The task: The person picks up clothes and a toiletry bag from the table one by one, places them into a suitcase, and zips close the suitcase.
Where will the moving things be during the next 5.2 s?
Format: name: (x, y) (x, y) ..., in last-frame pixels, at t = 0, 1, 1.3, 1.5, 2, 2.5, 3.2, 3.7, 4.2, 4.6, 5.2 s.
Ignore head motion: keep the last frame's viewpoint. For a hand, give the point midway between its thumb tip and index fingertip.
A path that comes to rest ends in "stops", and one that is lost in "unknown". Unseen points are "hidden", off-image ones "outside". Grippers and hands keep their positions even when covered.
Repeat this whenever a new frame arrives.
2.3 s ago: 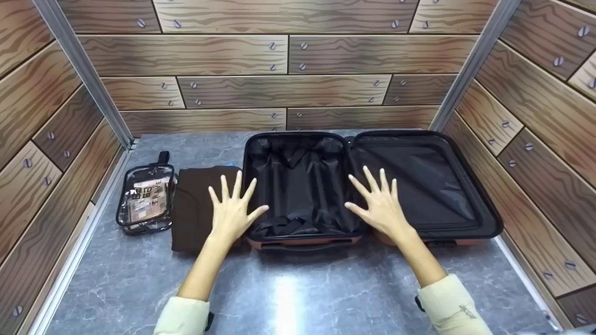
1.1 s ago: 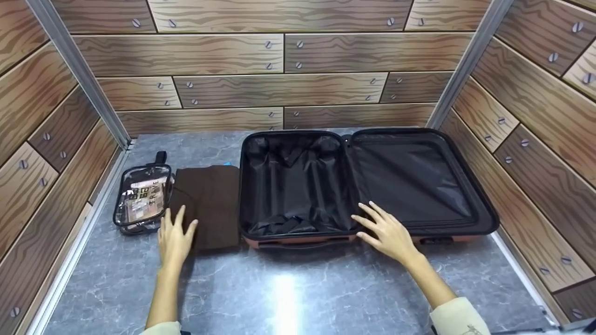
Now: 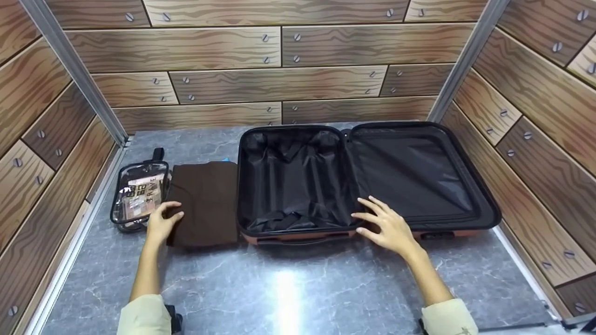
folded dark brown garment: (204, 204) (204, 203) (204, 202) (203, 201) (204, 196) (203, 192) (199, 191) (189, 187) (192, 180) (206, 176) (235, 176)
left hand: (194, 213) (202, 202) (199, 198) (198, 196) (199, 189) (199, 183) (193, 181) (185, 175) (185, 167) (200, 162) (232, 161)

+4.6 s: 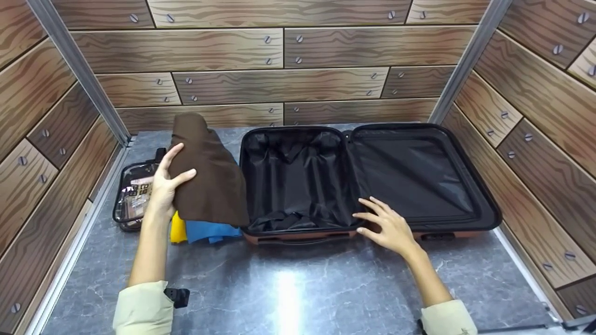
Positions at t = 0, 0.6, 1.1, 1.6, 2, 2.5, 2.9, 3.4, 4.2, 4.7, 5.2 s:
folded dark brown garment: (209, 175) (237, 175) (261, 171) (279, 172) (289, 174) (308, 175) (318, 174) (321, 177) (314, 185) stops
left hand: (202, 162) (234, 161) (258, 157) (275, 156) (287, 158) (306, 159) (317, 159) (322, 162) (309, 179) (304, 182) (303, 186)

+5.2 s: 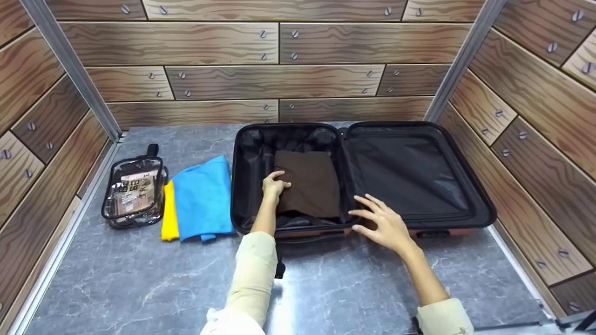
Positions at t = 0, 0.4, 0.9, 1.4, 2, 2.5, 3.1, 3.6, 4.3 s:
left hand: (297, 183) (296, 183) (294, 178) (271, 161) (203, 192) (193, 203) (203, 200) (204, 197) (208, 195)

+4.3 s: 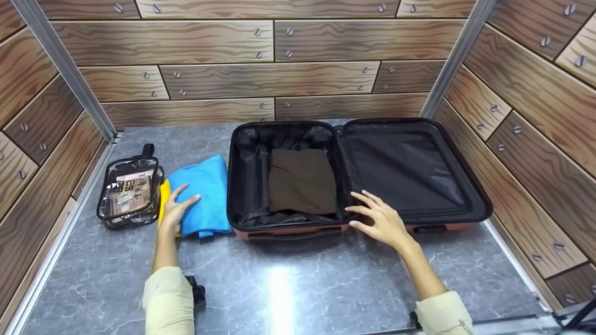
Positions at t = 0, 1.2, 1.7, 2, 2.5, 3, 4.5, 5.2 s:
folded bright blue garment: (202, 196) (201, 192) (195, 181) (192, 175) (194, 163) (214, 162) (269, 169) (290, 170)
left hand: (204, 194) (202, 188) (194, 178) (191, 171) (192, 160) (210, 157) (267, 162) (288, 162)

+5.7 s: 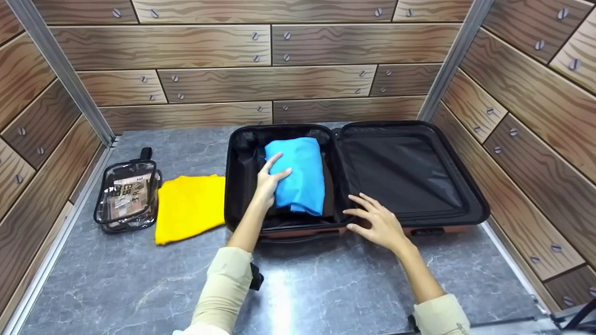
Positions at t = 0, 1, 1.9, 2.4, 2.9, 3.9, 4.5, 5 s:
folded bright blue garment: (298, 175) (308, 176) (309, 183) stops
left hand: (296, 166) (307, 169) (308, 181) (304, 183) (295, 176) (227, 178) (183, 206) (172, 218)

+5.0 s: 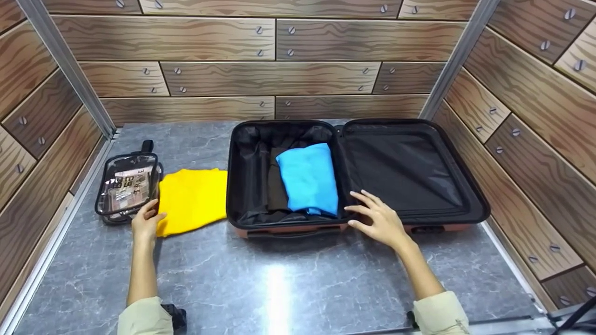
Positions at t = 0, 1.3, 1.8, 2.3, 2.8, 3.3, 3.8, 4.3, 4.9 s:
folded yellow garment: (190, 200) (192, 198) (192, 197) (191, 191) (189, 183) (186, 176) (182, 168) (177, 159) (183, 154)
left hand: (173, 211) (191, 208) (189, 206) (188, 194) (188, 182) (184, 174) (181, 167) (175, 159) (181, 154)

